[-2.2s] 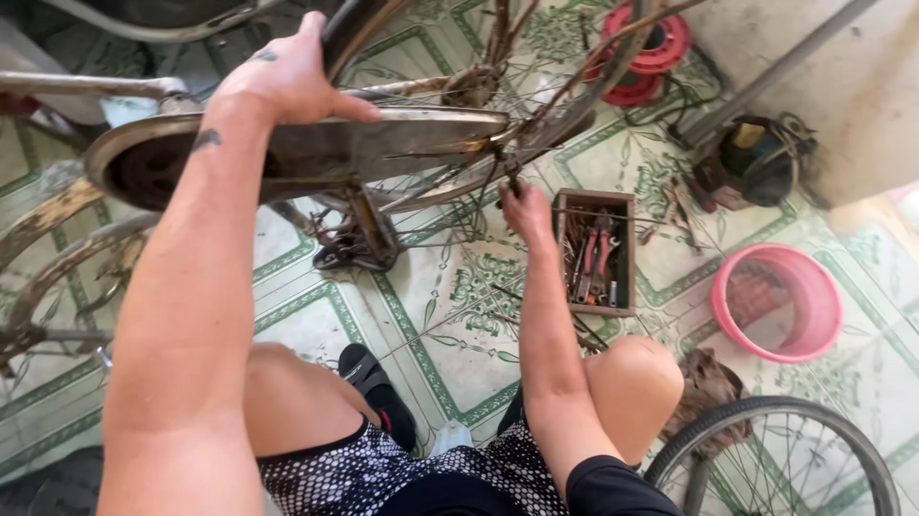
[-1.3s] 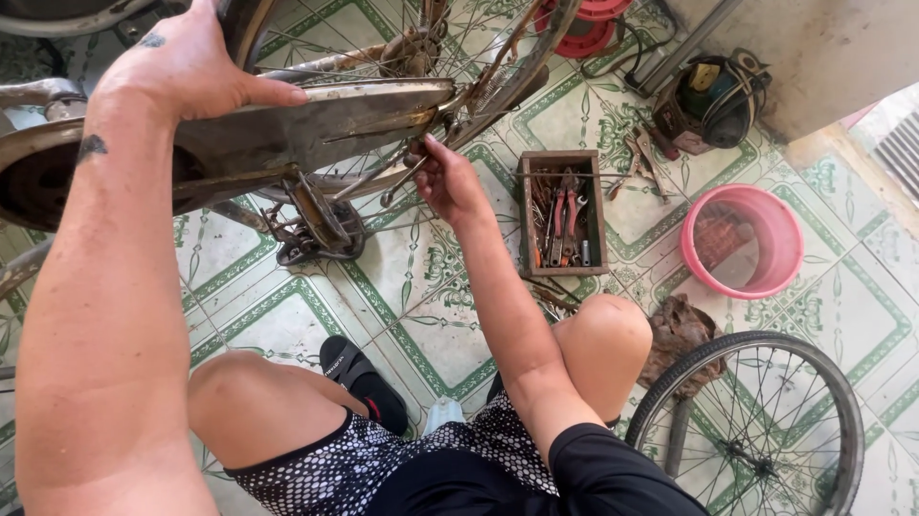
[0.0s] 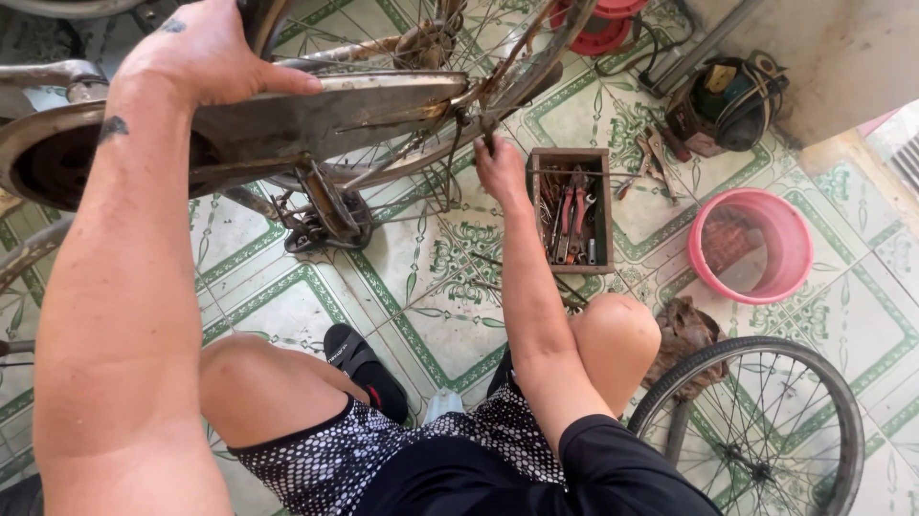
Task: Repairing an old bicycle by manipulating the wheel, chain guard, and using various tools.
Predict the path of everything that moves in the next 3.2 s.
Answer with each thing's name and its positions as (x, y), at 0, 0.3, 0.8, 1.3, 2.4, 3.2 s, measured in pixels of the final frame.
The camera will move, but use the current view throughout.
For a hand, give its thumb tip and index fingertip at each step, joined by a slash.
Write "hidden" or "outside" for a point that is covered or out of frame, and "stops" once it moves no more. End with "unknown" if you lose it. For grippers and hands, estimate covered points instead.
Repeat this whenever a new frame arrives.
open-ended metal wrench: (488, 140) (430, 175) (434, 169) (481, 142) (414, 164) (443, 183)
left hand: (314, 91)/(246, 19) (317, 84)/(257, 0) (320, 90)/(261, 4) (321, 90)/(261, 13) (320, 88)/(264, 20) (322, 89)/(264, 35)
right hand: (475, 139)/(480, 154) (442, 140)/(433, 155) (441, 139)/(434, 150) (468, 138)/(476, 155) (446, 126)/(428, 138) (451, 152)/(444, 163)

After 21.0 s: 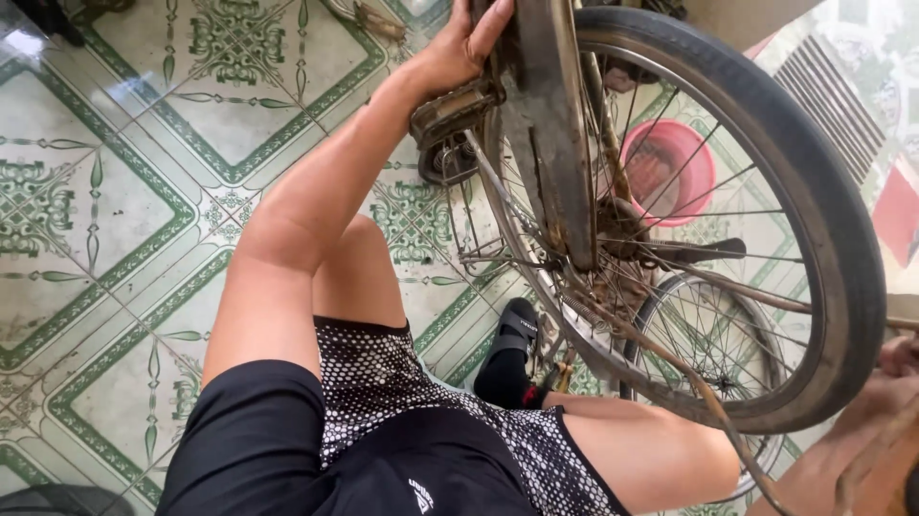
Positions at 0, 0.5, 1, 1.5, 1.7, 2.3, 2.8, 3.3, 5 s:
old rusty bicycle: (572, 186) (528, 134) (508, 153) (467, 177) (470, 177) (388, 177) (302, 140) (295, 149) (251, 119)
open-ended metal wrench: hidden hidden (835, 248) (770, 272) (773, 285) (581, 350) (375, 332) (354, 302) (532, 68)
right hand: (916, 357)/(898, 373) outside/(872, 295) (865, 235)/(787, 252) (757, 258)/(717, 265) (739, 270)/(716, 267) (497, 356)/(543, 311) (317, 345)/(383, 308) (296, 320)/(347, 292) (539, 40)/(528, 52)

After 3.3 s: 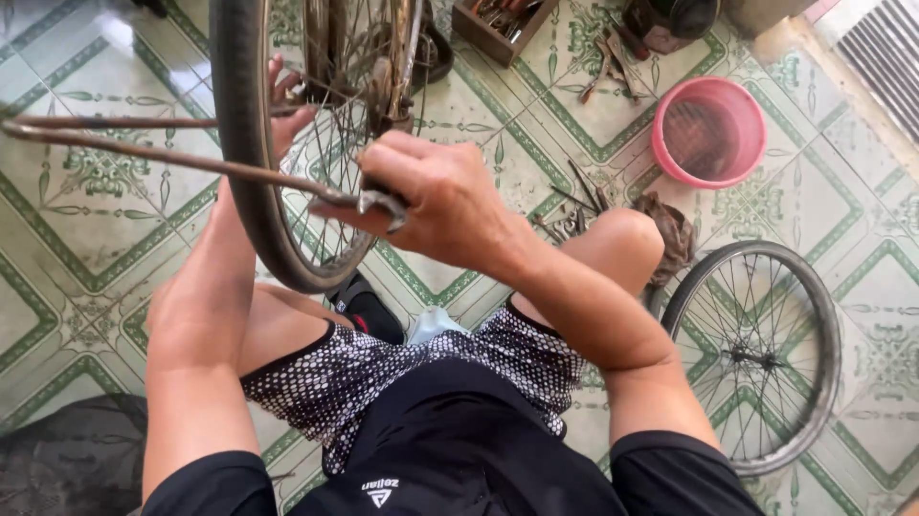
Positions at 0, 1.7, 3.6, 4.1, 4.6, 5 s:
old rusty bicycle: (330, 64) (289, 39) (237, 142) (330, 54) (386, 50) (358, 54)
open-ended metal wrench: (382, 204) outside outside (429, 47) (458, 112) (482, 165)
left hand: (310, 110)/(273, 57) (268, 166)/(257, 129) (217, 282)/(194, 252) (305, 177)/(282, 140) (363, 143)/(341, 104) (332, 113)/(290, 79)
right hand: (326, 217)/(375, 193) outside outside unknown

